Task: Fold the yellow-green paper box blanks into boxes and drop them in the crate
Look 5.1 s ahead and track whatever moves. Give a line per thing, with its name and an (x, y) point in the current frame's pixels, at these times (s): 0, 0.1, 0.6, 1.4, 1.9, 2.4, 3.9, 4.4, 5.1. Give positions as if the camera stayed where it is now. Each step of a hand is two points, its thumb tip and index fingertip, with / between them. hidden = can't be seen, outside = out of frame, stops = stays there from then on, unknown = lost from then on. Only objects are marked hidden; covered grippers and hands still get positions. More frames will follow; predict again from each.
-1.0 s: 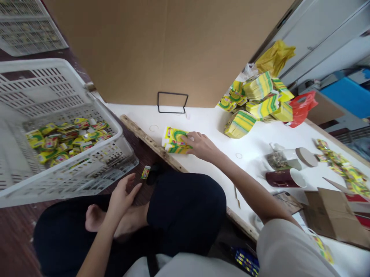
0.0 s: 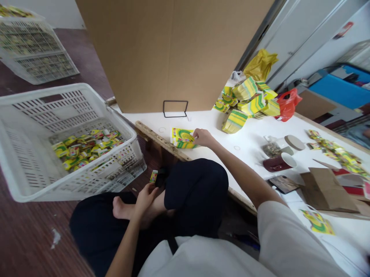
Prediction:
yellow-green paper box blank: (186, 136) (186, 136) (187, 135) (189, 133) (193, 117) (169, 121) (164, 132) (164, 135) (167, 132)
left hand: (157, 187)/(156, 184) (157, 187)/(156, 184) (157, 195)/(157, 193) (127, 199)/(127, 204) (156, 199)/(155, 203) (174, 189)/(175, 186) unknown
right hand: (194, 142)/(193, 137) (192, 142)/(193, 137) (191, 142)/(194, 136) (193, 141)/(196, 136) (202, 128)/(200, 123) (176, 126)/(173, 121) (176, 139)/(176, 138) (175, 141)/(174, 139) (179, 139)/(178, 137)

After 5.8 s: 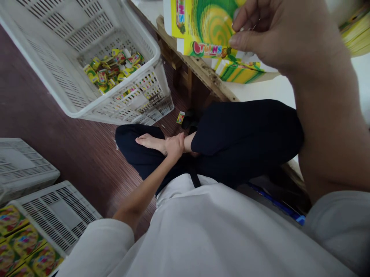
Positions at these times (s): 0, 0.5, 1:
yellow-green paper box blank: (213, 23) (215, 26) (184, 64)
left hand: (182, 134)/(185, 138) (200, 132)/(202, 129) (190, 111)/(190, 93)
right hand: (233, 47)/(237, 38) (232, 48)/(231, 41) (211, 67)/(207, 64)

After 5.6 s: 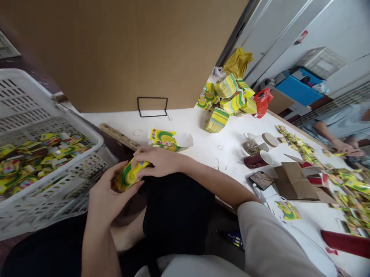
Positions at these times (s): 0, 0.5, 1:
yellow-green paper box blank: (129, 174) (44, 162) hidden
left hand: (143, 181)/(129, 164) (98, 163)/(72, 166) (127, 163)/(118, 159)
right hand: (136, 174)/(129, 167) (170, 144)/(175, 140) (172, 144)/(175, 137)

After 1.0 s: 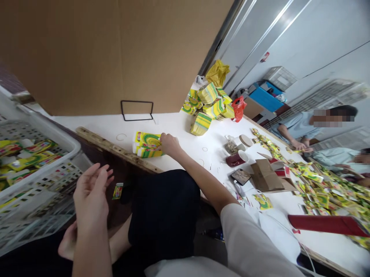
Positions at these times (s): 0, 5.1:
left hand: (110, 169)/(99, 166) (113, 166)/(111, 162)

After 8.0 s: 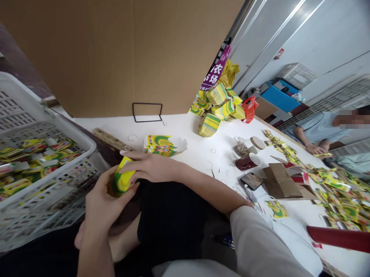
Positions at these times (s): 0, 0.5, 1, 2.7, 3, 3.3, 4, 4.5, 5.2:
yellow-green paper box blank: (124, 176) (127, 182) (21, 168) hidden hidden hidden hidden hidden hidden
yellow-green paper box blank: (161, 142) (161, 142) (161, 145) (108, 182) (118, 163) (122, 176) (131, 181) (125, 178) (125, 179)
left hand: (135, 182)/(119, 168) (139, 191)/(129, 172) (39, 169)/(6, 170) (84, 186)/(116, 173) (81, 187)/(88, 174) (140, 185)/(121, 166) (146, 184)/(127, 172) (137, 182)/(120, 170) (141, 186)/(125, 171)
right hand: (129, 174)/(119, 175) (132, 188)/(127, 187) (169, 145)/(170, 142) (123, 194)/(120, 180) (138, 160)/(132, 162) (129, 181)/(113, 184) (123, 182)/(110, 168) (132, 173)/(112, 156) (127, 182)/(115, 169)

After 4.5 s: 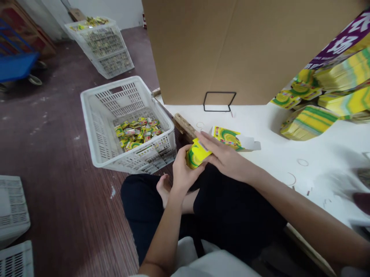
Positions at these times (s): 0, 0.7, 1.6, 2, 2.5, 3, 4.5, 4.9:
yellow-green paper box blank: (228, 136) (228, 136) (226, 136) (225, 137) (225, 135) (219, 133) (191, 153) (197, 144)
left hand: (205, 161)/(194, 147) (208, 166)/(197, 149) (184, 147)/(179, 143) (189, 150)/(185, 146) (191, 150)/(188, 147) (205, 156)/(200, 148) (180, 153)/(187, 144) (185, 153)/(164, 139)
right hand: (205, 153)/(193, 134) (201, 158)/(193, 144) (229, 143)/(234, 136) (229, 143)/(233, 137) (229, 143)/(235, 134) (229, 140)/(229, 132) (194, 165)/(197, 152) (208, 143)/(200, 145)

